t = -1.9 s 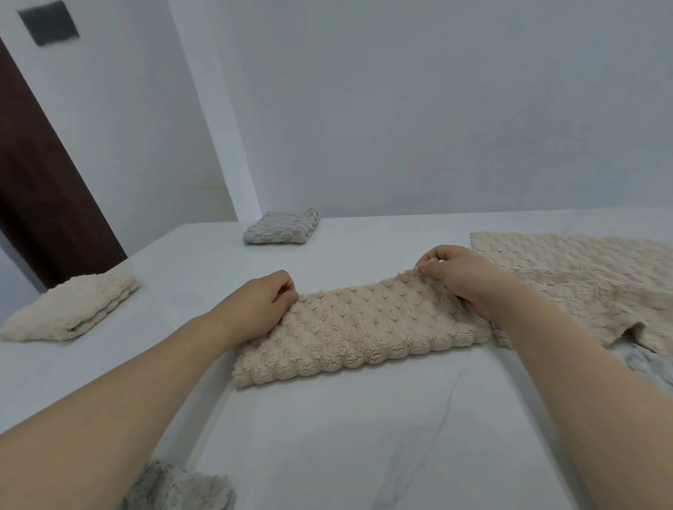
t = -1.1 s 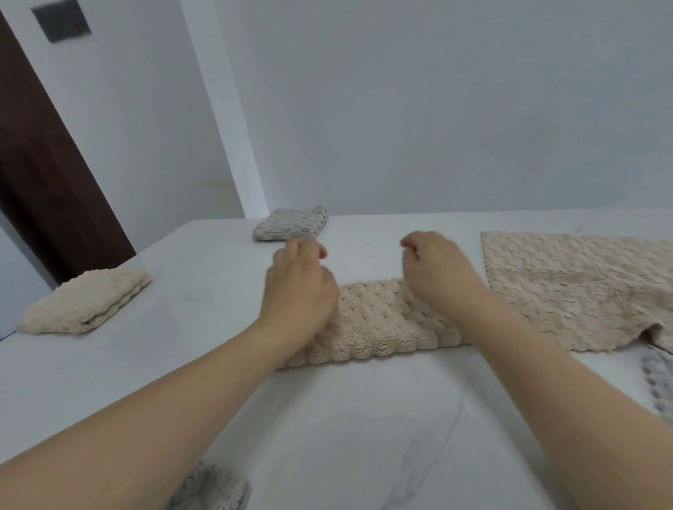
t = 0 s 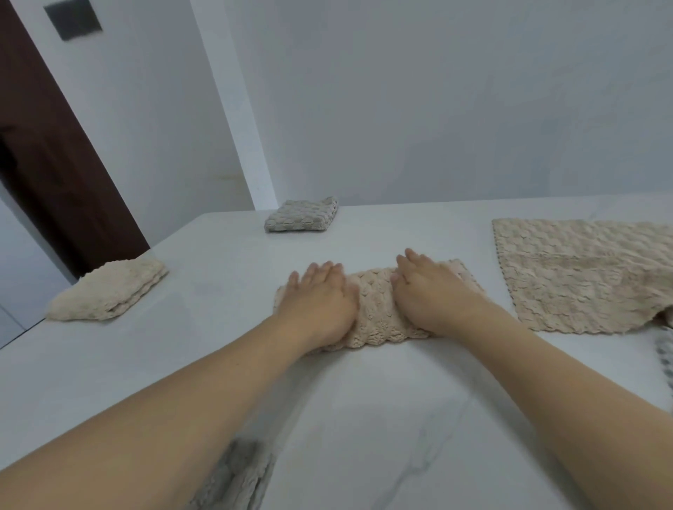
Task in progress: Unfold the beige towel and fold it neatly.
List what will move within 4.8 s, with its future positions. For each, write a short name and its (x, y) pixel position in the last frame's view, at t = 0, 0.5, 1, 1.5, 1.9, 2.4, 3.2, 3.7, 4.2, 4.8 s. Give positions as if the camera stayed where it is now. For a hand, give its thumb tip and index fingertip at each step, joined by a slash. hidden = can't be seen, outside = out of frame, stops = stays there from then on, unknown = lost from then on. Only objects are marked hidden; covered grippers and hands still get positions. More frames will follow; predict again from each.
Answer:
beige textured towel: (375, 307) (369, 308) (383, 308) (399, 322) (399, 310) (395, 299) (396, 293) (397, 294) (403, 282) (404, 281)
left hand: (351, 285)/(338, 264) (318, 294)/(324, 285) (390, 376)/(369, 379) (354, 361)/(374, 359) (388, 273)/(390, 269) (374, 248)/(378, 254) (374, 259)/(363, 261) (380, 275)/(376, 281) (379, 281)/(386, 283) (384, 280)/(352, 288)
right hand: (398, 274)/(402, 252) (394, 291)/(418, 285) (406, 275)/(414, 271) (417, 269)/(422, 267) (437, 228)/(423, 268) (418, 258)/(419, 265) (420, 252)/(418, 253) (412, 257)/(421, 256) (422, 247)/(440, 253) (427, 250)/(442, 252)

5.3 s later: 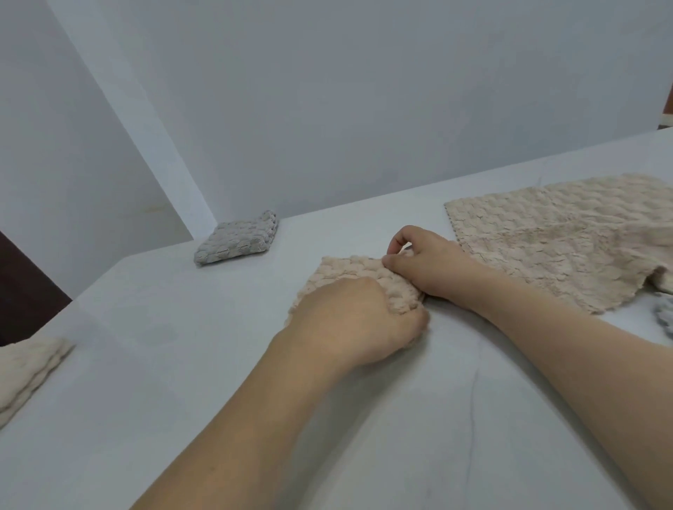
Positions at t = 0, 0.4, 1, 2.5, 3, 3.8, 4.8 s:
beige textured towel: (360, 278) (355, 284) (365, 286) (361, 304) (361, 304) (354, 292) (432, 195)
left hand: (418, 306)/(375, 323) (393, 336)/(386, 315) (413, 338)/(382, 335) (314, 270)/(298, 243) (332, 284)/(323, 259) (325, 278)/(317, 292) (389, 192)/(376, 200)
right hand: (384, 251)/(390, 253) (388, 253)/(393, 254) (387, 252)/(392, 254) (384, 249)/(377, 230) (363, 268)/(354, 247) (359, 243)/(376, 235) (461, 170)/(454, 172)

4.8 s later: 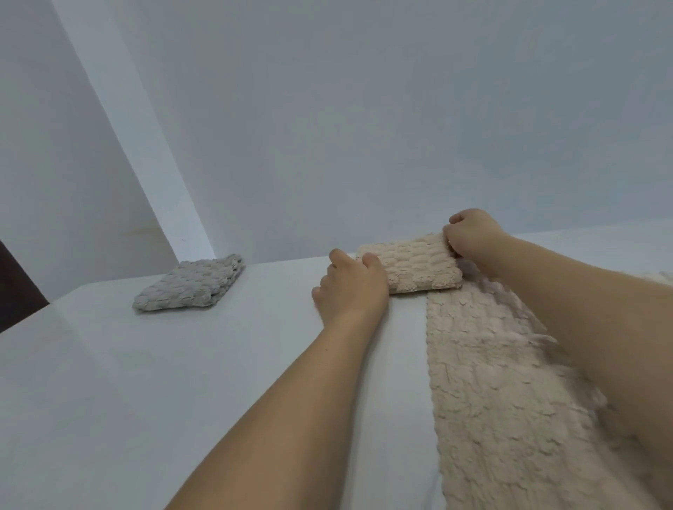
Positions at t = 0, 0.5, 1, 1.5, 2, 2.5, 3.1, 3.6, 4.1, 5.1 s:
beige textured towel: (412, 265) (398, 272) stops
beige textured towel: (520, 394) outside hidden hidden hidden hidden hidden hidden hidden outside
left hand: (359, 256)/(346, 261) (528, 394)/(501, 394) (138, 172)/(127, 165) unknown
right hand: (454, 237)/(447, 237) (535, 259)/(547, 283) (461, 67)/(451, 46) (478, 253)/(455, 275) (331, 393)/(322, 361) (308, 399)/(317, 352) (391, 476)/(400, 395) outside/(435, 501) unknown

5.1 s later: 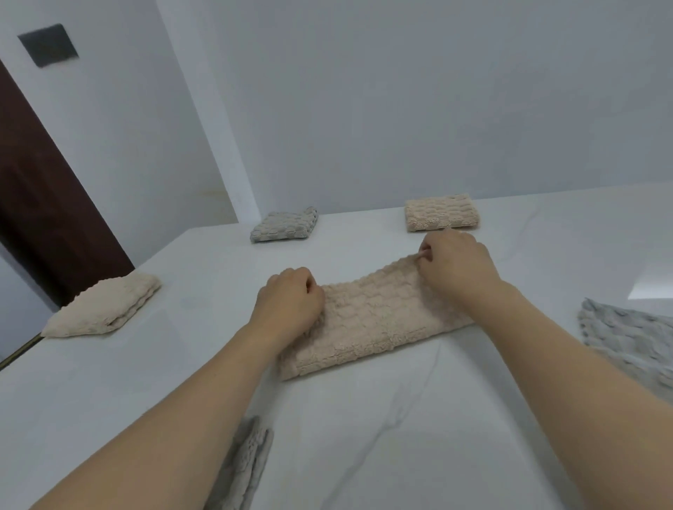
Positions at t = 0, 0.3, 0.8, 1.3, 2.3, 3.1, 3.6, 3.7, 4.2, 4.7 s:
beige textured towel: (373, 315) (372, 321) (372, 311) (367, 316) (364, 303) (383, 295) (383, 295) (383, 295) (392, 315) (400, 333)
left hand: (310, 286)/(312, 294) (310, 287)/(309, 296) (309, 290)/(311, 296) (305, 283)/(305, 289) (317, 272)/(306, 295) (368, 303)/(347, 277) (374, 310)/(355, 282) (369, 314)/(347, 287) (422, 383)/(392, 381) (364, 370)/(367, 378)
right hand: (422, 250)/(424, 249) (427, 264)/(431, 262) (422, 238)/(425, 242) (422, 257)/(431, 258) (387, 270)/(386, 252) (417, 262)/(418, 245) (412, 263)/(411, 246) (418, 262)/(419, 248) (414, 268)/(410, 269) (423, 267)/(406, 275)

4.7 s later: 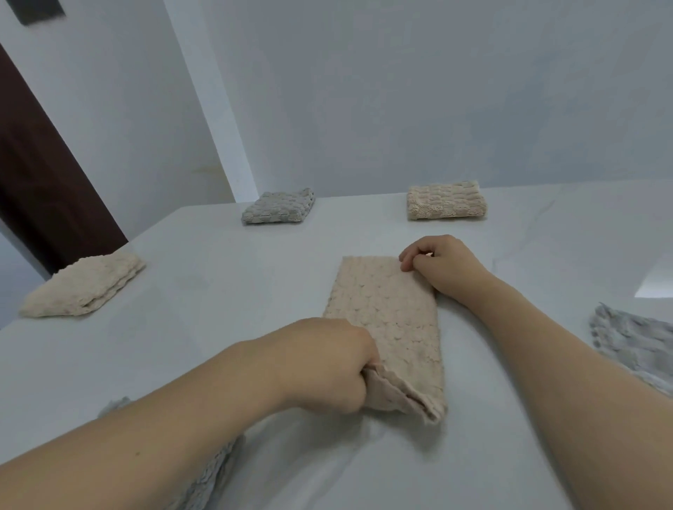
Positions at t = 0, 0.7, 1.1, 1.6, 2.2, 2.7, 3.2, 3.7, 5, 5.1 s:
beige textured towel: (391, 331) (387, 296) (385, 295) (378, 292) (378, 286) (379, 287) (378, 288) (381, 289) (374, 274) (375, 274)
left hand: (347, 372)/(350, 381) (360, 259)/(354, 268) (355, 254)/(335, 270) (351, 271)/(344, 284) (348, 272)/(340, 247) (349, 282)/(338, 284) (360, 298)/(353, 287) (364, 287)/(341, 296) (410, 295)/(393, 310) (404, 297)/(391, 310)
right hand: (422, 261)/(402, 268) (413, 252)/(423, 266) (417, 256)/(398, 251) (396, 255)/(404, 256) (402, 248)/(403, 251) (402, 250)/(400, 252) (401, 250)/(399, 248) stops

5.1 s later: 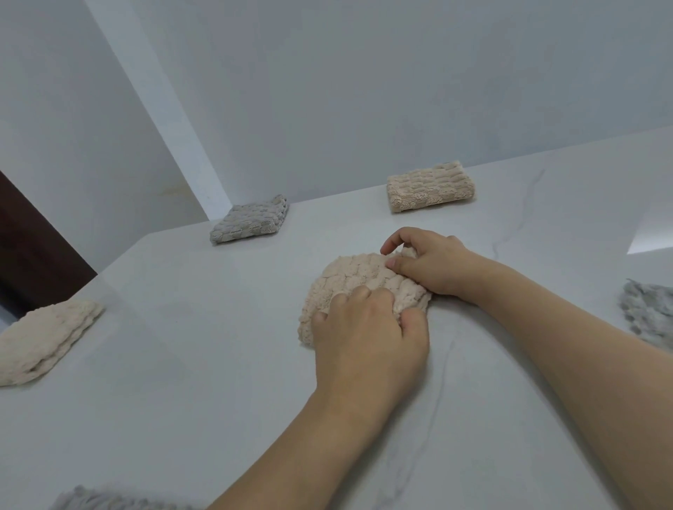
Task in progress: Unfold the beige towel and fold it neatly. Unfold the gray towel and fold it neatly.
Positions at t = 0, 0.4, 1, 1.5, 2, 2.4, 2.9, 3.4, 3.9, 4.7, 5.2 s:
beige textured towel: (363, 282) (360, 280) (375, 285) (375, 283) (383, 295) (386, 299) (416, 364) (452, 447) (424, 464) stops
gray textured towel: (650, 310) (650, 310) (650, 310) (650, 310) (650, 310) (650, 310) (650, 310) (650, 310) outside (425, 239) (350, 284)
left hand: (401, 307)/(388, 323) (399, 319)/(391, 317) (404, 300)/(396, 323) (448, 331)/(406, 317) (337, 271)/(324, 286) (334, 286)/(326, 294) (423, 427)/(400, 448) outside outside/(642, 411) (308, 150)/(312, 132) (250, 365)/(277, 361)
right hand: (388, 252)/(383, 248) (392, 250)/(381, 250) (387, 253)/(384, 249) (389, 242)/(384, 237) (405, 247)/(393, 242) (396, 251)/(402, 260) (532, 386)/(538, 389) outside outside/(661, 321) (474, 84)/(470, 86) (451, 283)/(436, 291)

